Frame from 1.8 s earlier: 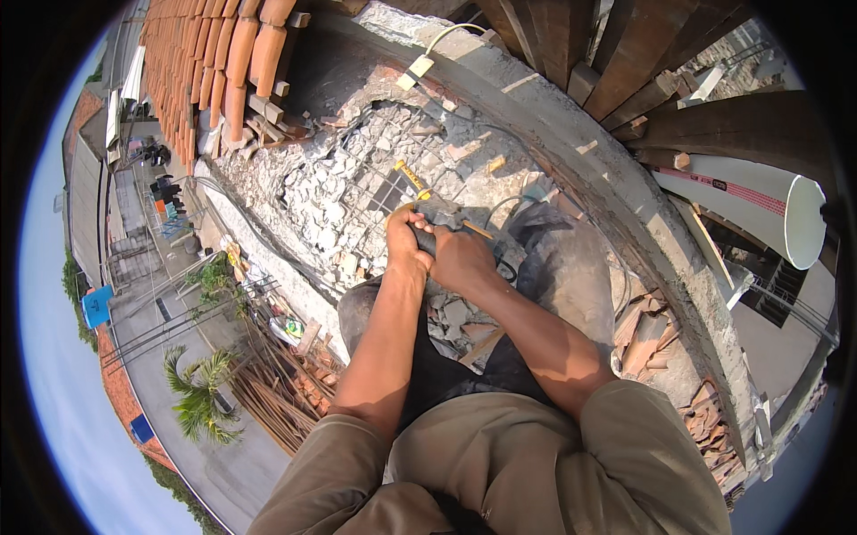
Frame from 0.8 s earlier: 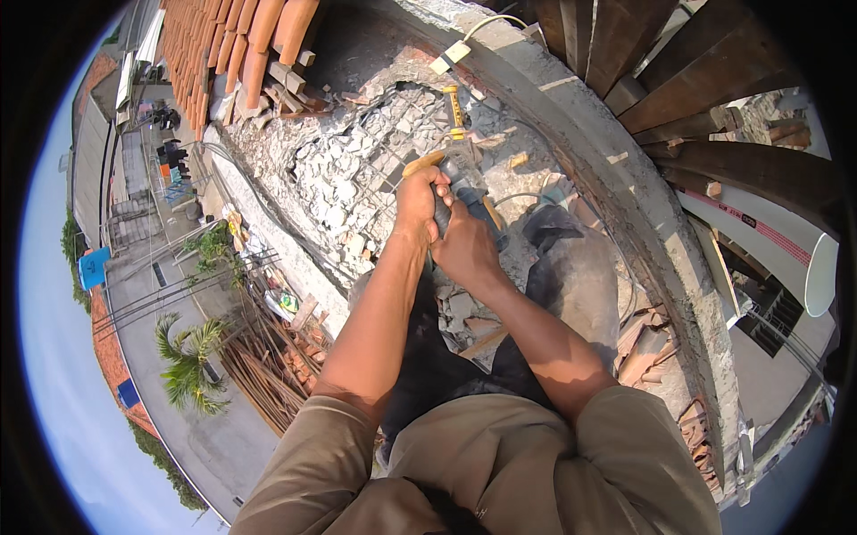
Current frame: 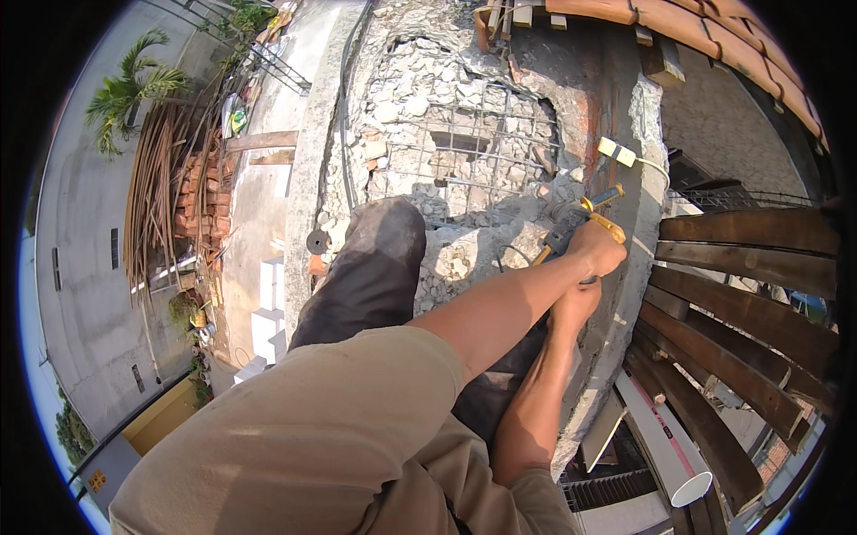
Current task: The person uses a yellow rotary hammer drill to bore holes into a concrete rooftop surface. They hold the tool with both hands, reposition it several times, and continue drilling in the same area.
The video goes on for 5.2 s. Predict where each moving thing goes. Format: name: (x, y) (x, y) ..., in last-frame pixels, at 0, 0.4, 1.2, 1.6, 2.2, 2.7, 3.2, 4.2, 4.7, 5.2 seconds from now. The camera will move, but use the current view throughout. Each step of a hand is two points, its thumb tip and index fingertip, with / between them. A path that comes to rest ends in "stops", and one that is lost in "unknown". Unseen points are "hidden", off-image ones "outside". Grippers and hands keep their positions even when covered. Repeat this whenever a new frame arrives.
yellow and grey rotary hammer drill: (573, 231) (570, 231) (558, 245) (554, 253) (557, 255) (555, 257) (552, 254) (543, 248) (541, 261) (535, 257)
left hand: (613, 254)/(605, 254) (606, 254)/(603, 256) (593, 276)/(585, 270) (585, 287)/(577, 281) (586, 292)/(575, 285) (584, 294)/(574, 288) (584, 286)/(571, 280) (569, 275)/(556, 269) (569, 292)/(555, 285) (559, 290)/(547, 284)
right hand: (564, 262)/(583, 264) (557, 255)/(576, 260) (537, 278)/(555, 277) (530, 290)/(544, 288) (531, 290)/(542, 291) (530, 293)/(542, 292) (527, 291)/(539, 288) (521, 290)/(531, 292) (520, 300)/(522, 301) (511, 297)/(514, 299)

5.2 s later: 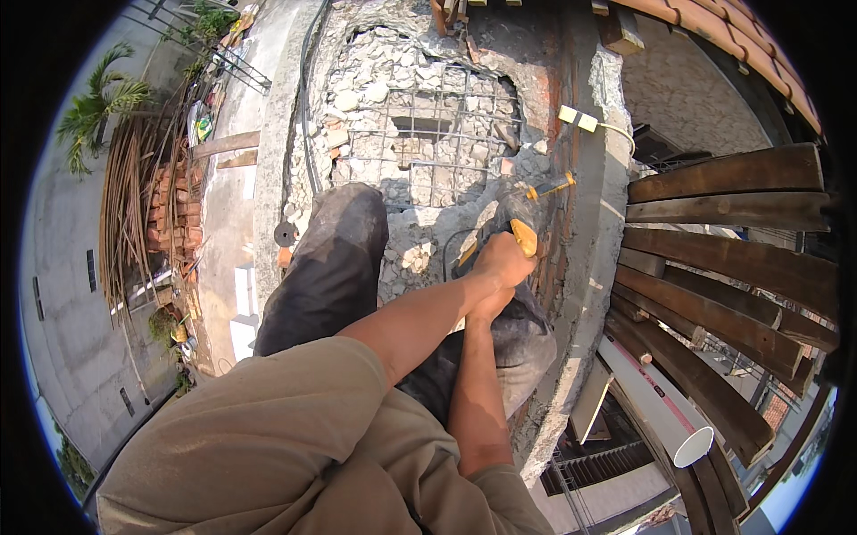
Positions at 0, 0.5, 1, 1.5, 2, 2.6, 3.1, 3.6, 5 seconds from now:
yellow and grey rotary hammer drill: (502, 227) (505, 231) (501, 223) (514, 219) (524, 224) (513, 212) (461, 212) (485, 244) (466, 289)
left hand: (529, 256)/(516, 252) (530, 260)/(520, 255) (529, 253)/(517, 248) (549, 246)/(535, 240) (553, 258)/(541, 250) (533, 233)/(523, 231) (437, 197)/(436, 205) (500, 245)/(495, 251) (519, 283)/(506, 290)
right hand: (482, 270)/(486, 273) (489, 271)/(490, 273) (481, 263)/(485, 266) (499, 258)/(506, 264) (506, 262)/(509, 262) (495, 243)/(501, 243) (442, 247)/(443, 234) (464, 282)/(482, 276) (458, 309)/(473, 299)

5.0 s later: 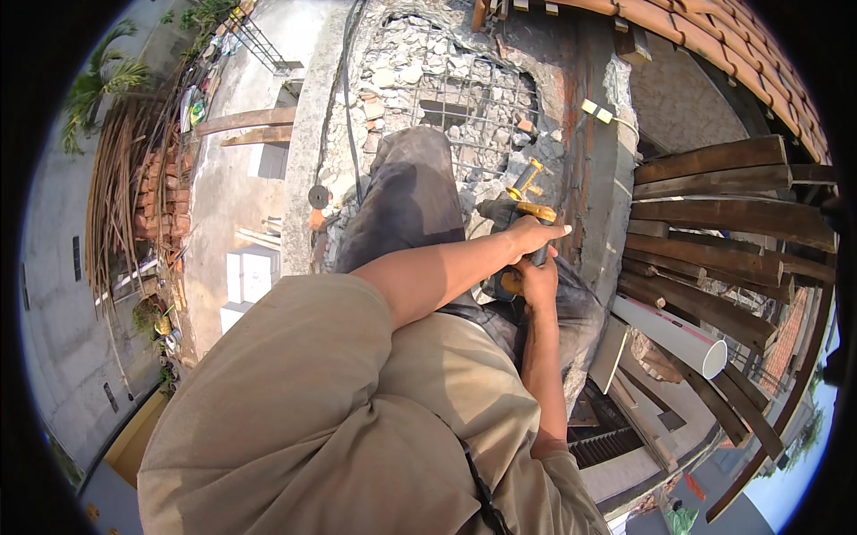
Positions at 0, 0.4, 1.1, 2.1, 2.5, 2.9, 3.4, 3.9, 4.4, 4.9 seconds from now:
yellow and grey rotary hammer drill: (520, 238) (536, 246) (537, 237) (539, 207) (532, 212) (535, 208) (538, 212) (521, 232) (515, 236) (515, 221)
left hand: (567, 231)/(551, 241) (464, 91)/(462, 100) (369, 211)/(315, 173) (368, 151)/(325, 133) (378, 147)/(337, 131) (379, 149)/(339, 129) (385, 143)/(343, 127) (408, 151)/(368, 129) (414, 156)/(375, 134) (404, 145)/(368, 126)
right hand: (516, 253)/(523, 248) (543, 244)/(547, 242) (567, 208)/(559, 213) (551, 186)/(555, 198) (543, 190)/(549, 204) (548, 187)/(554, 199) (551, 186)/(557, 201) (528, 215)/(534, 227) (526, 230)/(529, 239) (524, 202)/(532, 212)

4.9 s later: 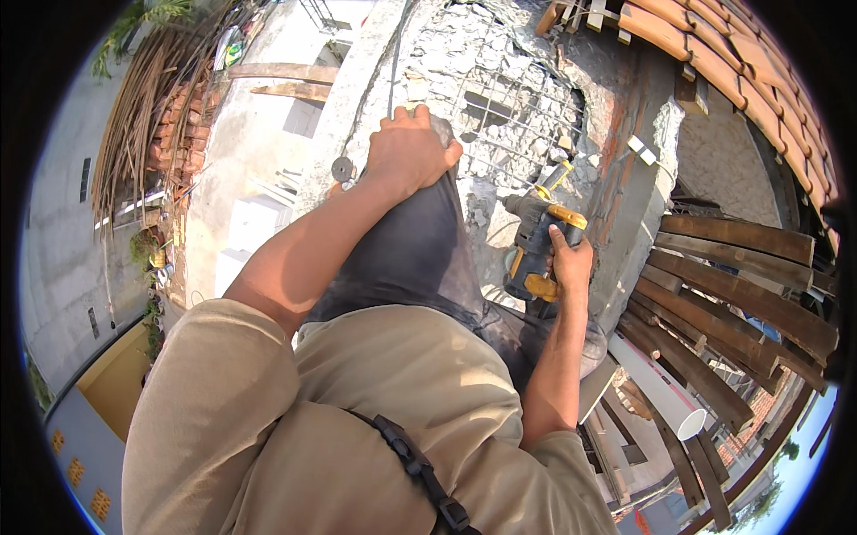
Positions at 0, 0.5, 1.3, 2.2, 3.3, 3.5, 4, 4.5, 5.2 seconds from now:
yellow and grey rotary hammer drill: (540, 245) (565, 206) (531, 260) (523, 240) (478, 256) (483, 248) (487, 259) (480, 247) (479, 249)
left hand: (449, 145)/(415, 115) (440, 135)/(403, 110) (452, 140)/(417, 117) (441, 136)/(407, 113) (442, 135)/(405, 116) (435, 135)/(411, 102) (479, 257)/(474, 227) (456, 228)/(465, 209) (460, 235)/(468, 216)
right hand: (553, 228)/(558, 240) (575, 196)/(579, 204) (535, 260)/(543, 265) (522, 238)/(531, 248) (474, 277)/(483, 269) (474, 272)/(480, 265) (455, 264)/(457, 266) (450, 264)/(452, 266) (444, 265)/(446, 266)

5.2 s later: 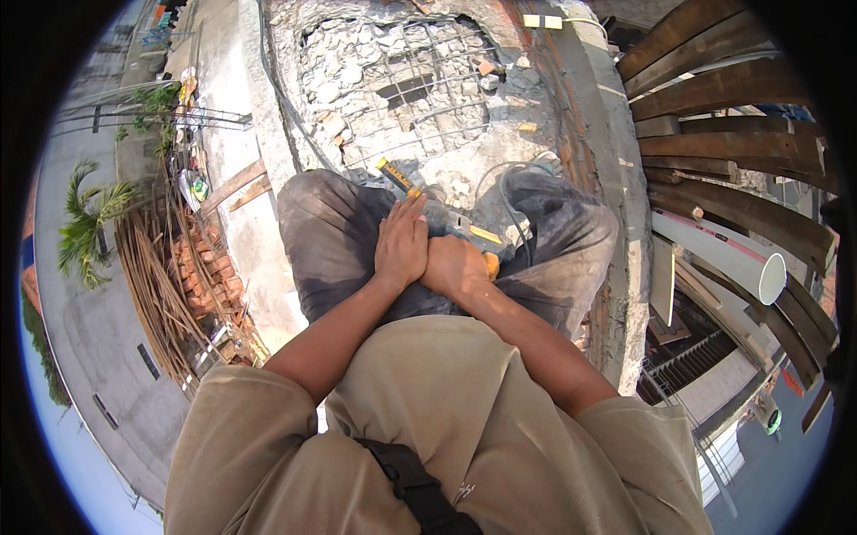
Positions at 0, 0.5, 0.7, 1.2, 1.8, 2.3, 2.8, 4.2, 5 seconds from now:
yellow and grey rotary hammer drill: (447, 225) (448, 222) (448, 227) (449, 226) (445, 221) (438, 203) (431, 208) (419, 160) (412, 162)
left hand: (422, 225)/(421, 203) (436, 224)/(439, 201) (432, 229)/(432, 209) (431, 224)/(430, 205) (430, 215)/(426, 200) (423, 206)/(403, 204) (414, 197)/(421, 201) (403, 135)/(402, 144) (390, 135)/(392, 149)
right hand: (421, 260)/(429, 259) (433, 255)/(441, 253) (429, 259)/(437, 256) (425, 256)/(434, 256) (424, 249)/(431, 250) (421, 229)/(428, 221) (413, 250)/(430, 215) (397, 188)/(418, 143) (386, 195)/(393, 169)

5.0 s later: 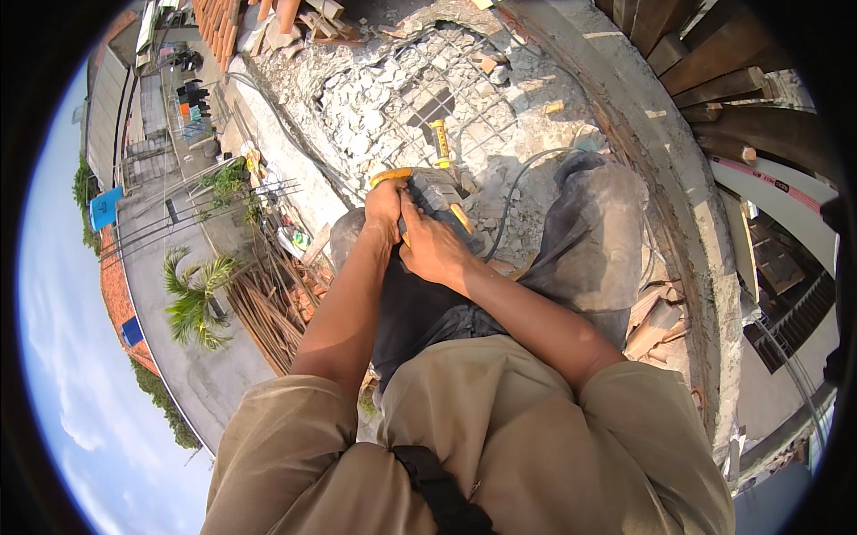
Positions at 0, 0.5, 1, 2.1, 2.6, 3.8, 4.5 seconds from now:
yellow and grey rotary hammer drill: (428, 203) (438, 210) (438, 207) (442, 209) (446, 208) (470, 224) (459, 227)
left hand: (402, 184)/(411, 195) (414, 188)/(425, 200) (414, 185)/(421, 197) (421, 192)/(429, 206) (422, 187)/(431, 202) (441, 209)/(445, 220) (437, 213)/(442, 224)
right hand: (409, 246)/(409, 220) (421, 248)/(432, 196) (423, 247)/(436, 197) (430, 251)/(438, 203) (430, 249)/(442, 202) (443, 270)/(449, 222) (439, 270)/(445, 226)

